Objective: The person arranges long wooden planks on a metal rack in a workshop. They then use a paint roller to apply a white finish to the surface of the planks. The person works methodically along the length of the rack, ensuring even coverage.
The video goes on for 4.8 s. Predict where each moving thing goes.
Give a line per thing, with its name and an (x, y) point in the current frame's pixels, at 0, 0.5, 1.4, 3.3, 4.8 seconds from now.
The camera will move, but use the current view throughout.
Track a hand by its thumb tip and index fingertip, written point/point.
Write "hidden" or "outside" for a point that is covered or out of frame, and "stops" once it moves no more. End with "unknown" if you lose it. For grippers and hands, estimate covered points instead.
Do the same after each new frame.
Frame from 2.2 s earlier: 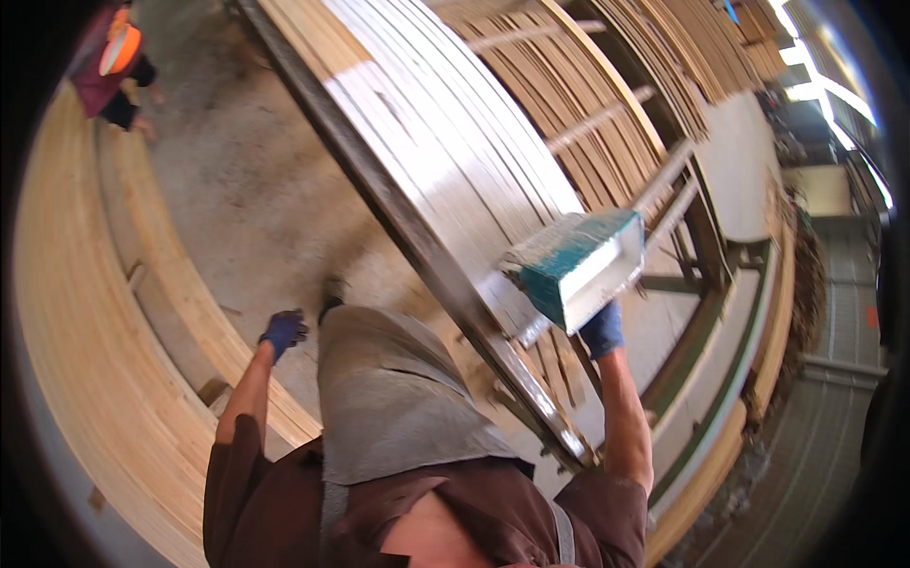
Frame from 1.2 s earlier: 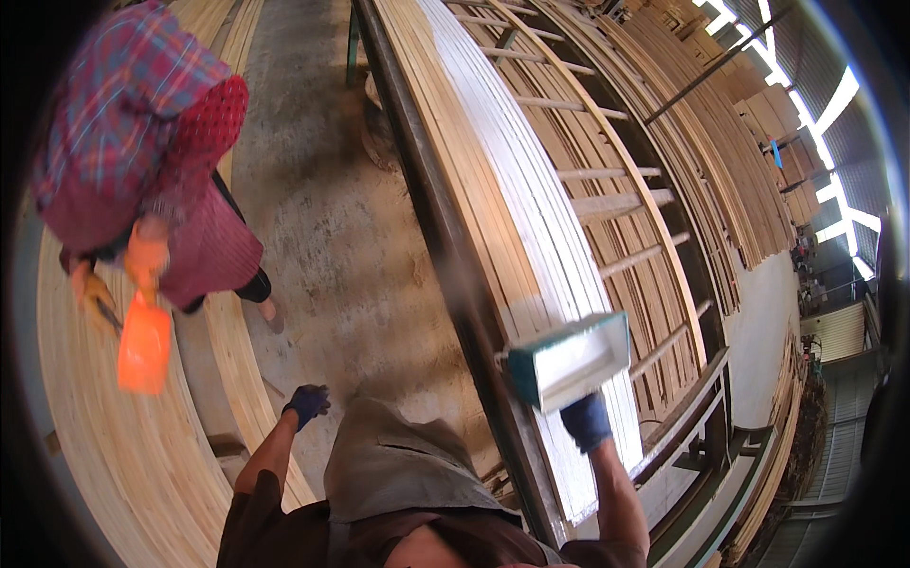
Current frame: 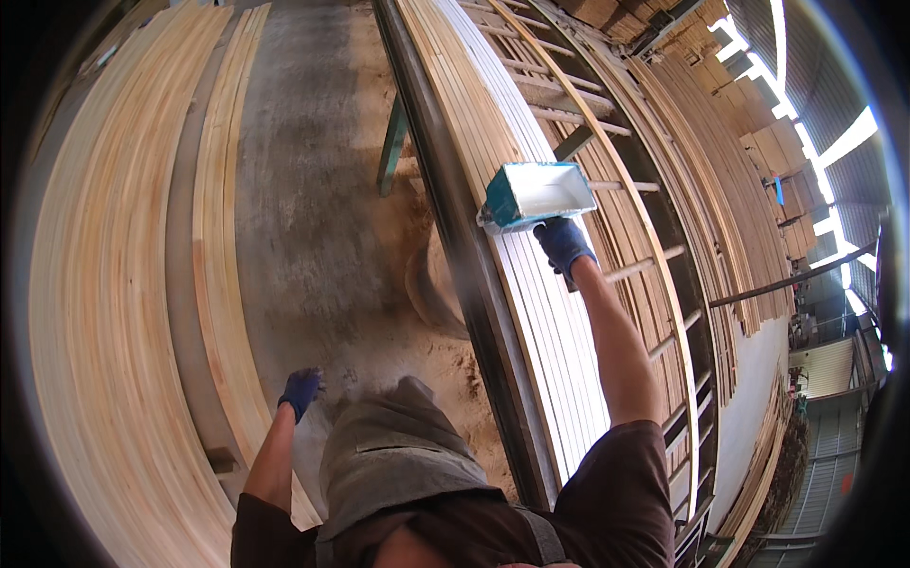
teal hopper glue roller: (537, 196) (479, 81) (593, 378) outside (438, 0)
left hand: (317, 369)/(322, 373) (333, 226)/(338, 231) (311, 195)/(307, 209) (282, 31)/(282, 36) (281, 36)/(283, 42)
right hand: (539, 226)/(538, 225) (476, 103)/(477, 107) (582, 386)/(577, 385) outside (431, 2)/(434, 5)

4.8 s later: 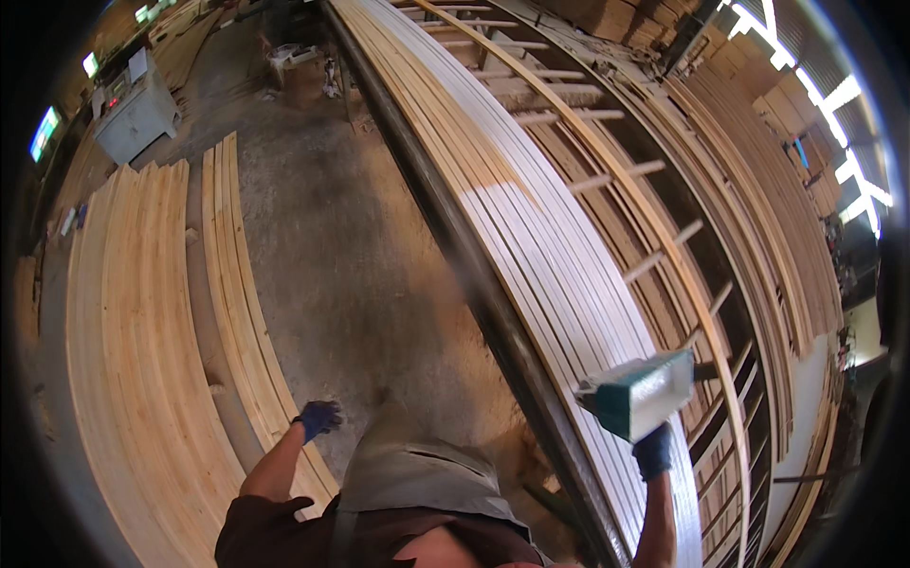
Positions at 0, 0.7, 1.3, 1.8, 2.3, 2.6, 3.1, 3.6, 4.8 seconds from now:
teal hopper glue roller: (640, 395) (458, 95) (388, 27) outside outside (345, 1) (384, 51) (461, 179) (477, 253)
left hand: (335, 407)/(344, 413) (296, 265)/(304, 272) (276, 152)/(279, 156) (283, 110)/(285, 113) (264, 116)/(267, 124) (263, 118)/(266, 124) (282, 111)/(283, 118) (313, 111)/(313, 120) (315, 126)/(315, 133)
right hand: (636, 426)/(637, 417) (459, 107)/(461, 106) (390, 34)/(393, 36) (354, 2)/(354, 3) outside (350, 4)/(350, 5) (378, 55)/(381, 57) (443, 175)/(457, 190) (458, 260)/(467, 265)

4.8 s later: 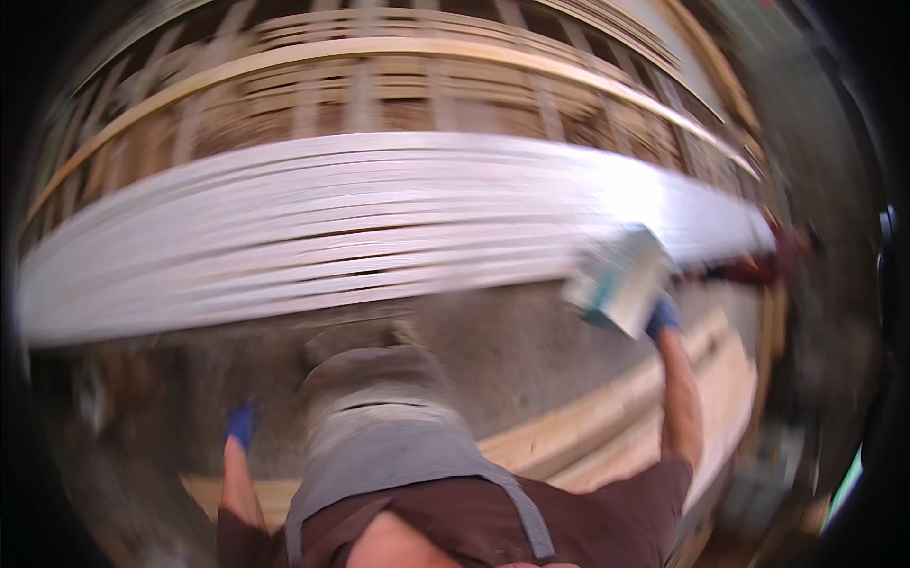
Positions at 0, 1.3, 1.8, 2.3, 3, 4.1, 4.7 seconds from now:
teal hopper glue roller: (620, 280) (110, 234) (55, 264) (216, 118) (59, 194) hidden (57, 358)
left hand: (251, 398)/(257, 396) (231, 472)/(240, 467) (172, 460)/(179, 455) (166, 425)/(175, 423) (156, 434)/(164, 432) (152, 465)/(156, 461) (145, 481)/(153, 477)
right hand: (632, 301)/(631, 294) (130, 255)/(131, 246) (69, 279)/(72, 269) (216, 153)/(226, 139) (70, 197)/(72, 189) unknown

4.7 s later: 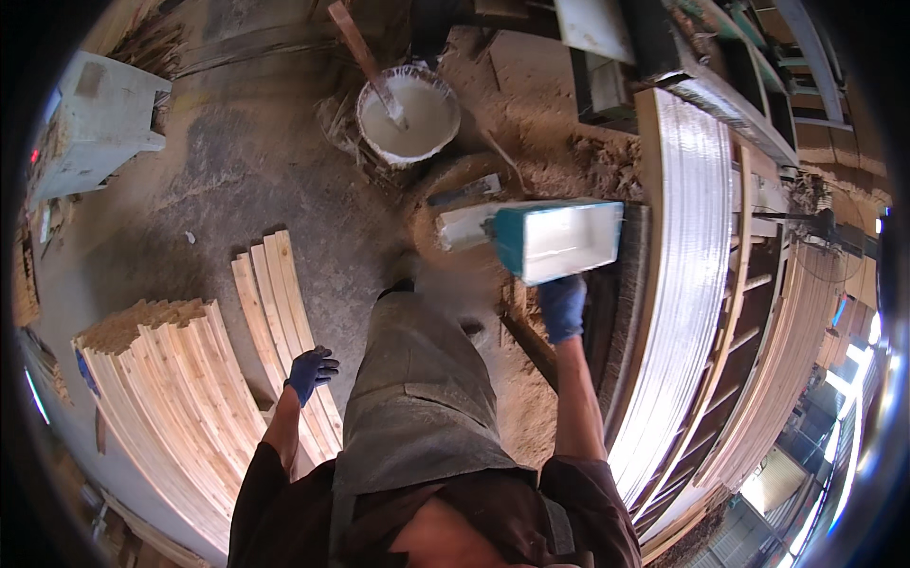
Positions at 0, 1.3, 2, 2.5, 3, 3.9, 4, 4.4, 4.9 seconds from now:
teal hopper glue roller: (557, 240) (515, 254) stops
bunch of four white-edged planks: (714, 270) (714, 270) (714, 270) (707, 392) (695, 403) (691, 403) (693, 402) (706, 384) (711, 375)
left hand: (320, 347)/(331, 353) (391, 293)/(395, 301) (433, 333)/(439, 346) (442, 315)/(436, 328) (464, 296)/(458, 307) (473, 290)/(463, 300) (476, 290)/(465, 298) (466, 302)/(447, 304) (473, 297)/(462, 311)
right hand: (551, 264)/(552, 254) (691, 455)/(688, 443) (697, 383)/(689, 382) (678, 399)/(662, 405) (665, 432)/(657, 433) (685, 415)/(682, 407) (688, 413)/(685, 406) (704, 410)/(702, 397) (696, 408)/(694, 402)

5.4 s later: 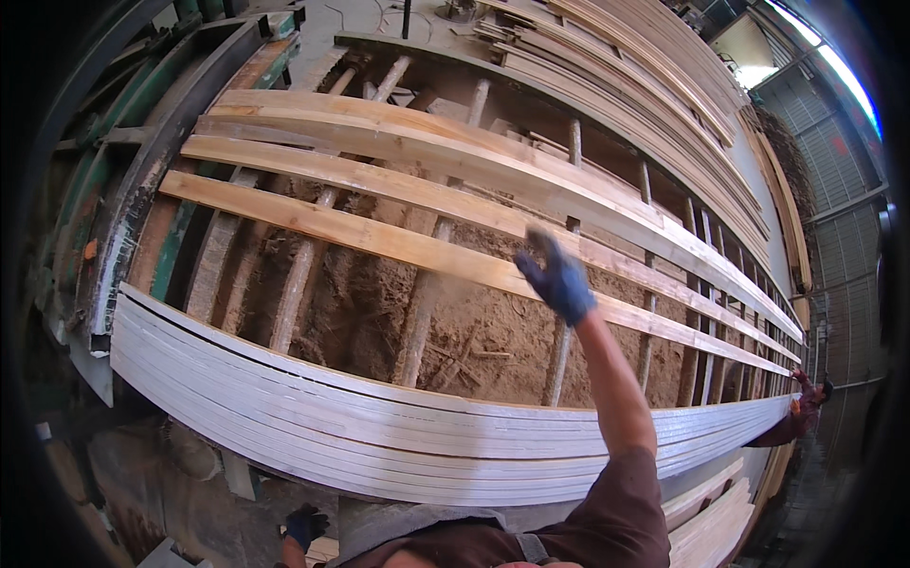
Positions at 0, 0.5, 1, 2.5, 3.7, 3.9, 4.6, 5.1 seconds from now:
bunch of four white-edged planks: (491, 213) (452, 199) (408, 193) (473, 123) stops
bunch of four white-edged planks: (448, 420) (448, 420) (448, 420) (413, 268) (431, 196) (444, 194) (421, 186) (667, 294)
wider bunch of white-edged planks: (434, 473) (434, 473) (434, 473) (434, 473) (434, 473) (434, 473) (434, 473) (317, 460)
left hand: (303, 502)/(319, 506) (296, 498)/(309, 499) (299, 499)/(309, 501) (305, 496)/(314, 496) (303, 492)/(313, 493) (301, 482)/(311, 482) (302, 500)/(312, 500) (343, 484)/(359, 482)
right hand: (517, 256)/(528, 238) (481, 209)/(510, 180) (491, 278)/(503, 239) (538, 250)/(539, 253) (544, 236)/(535, 229) (540, 257)/(526, 255) (545, 266)/(531, 273) (471, 422)/(465, 425)

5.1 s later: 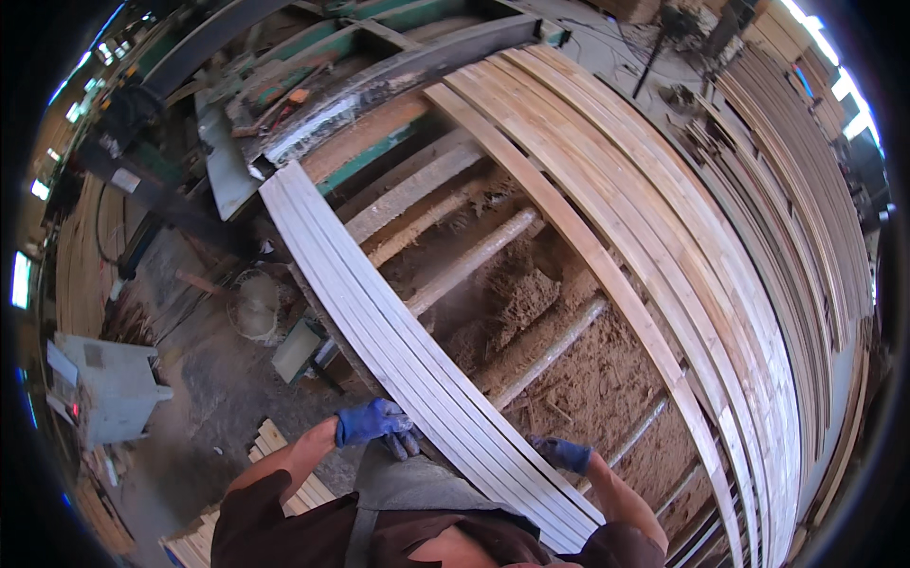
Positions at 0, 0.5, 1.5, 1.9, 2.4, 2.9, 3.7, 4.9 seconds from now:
wider bunch of white-edged planks: (419, 386) (507, 357) (640, 404) (633, 382) (573, 410) (503, 415) (535, 367) (585, 408)
left hand: (409, 422)/(418, 430) (469, 376)/(470, 380) (477, 241)/(516, 251) (498, 228)/(537, 233) (457, 277)/(482, 278) (403, 344)/(421, 351) (438, 334)/(446, 354) (459, 351)/(469, 373)
right hand: (535, 443)/(523, 444) (629, 382)/(621, 381) (616, 412)/(614, 393) (600, 372)/(618, 361) (592, 443)/(587, 421) (538, 493)/(521, 482) (567, 465)/(556, 461) (565, 407)/(592, 390)

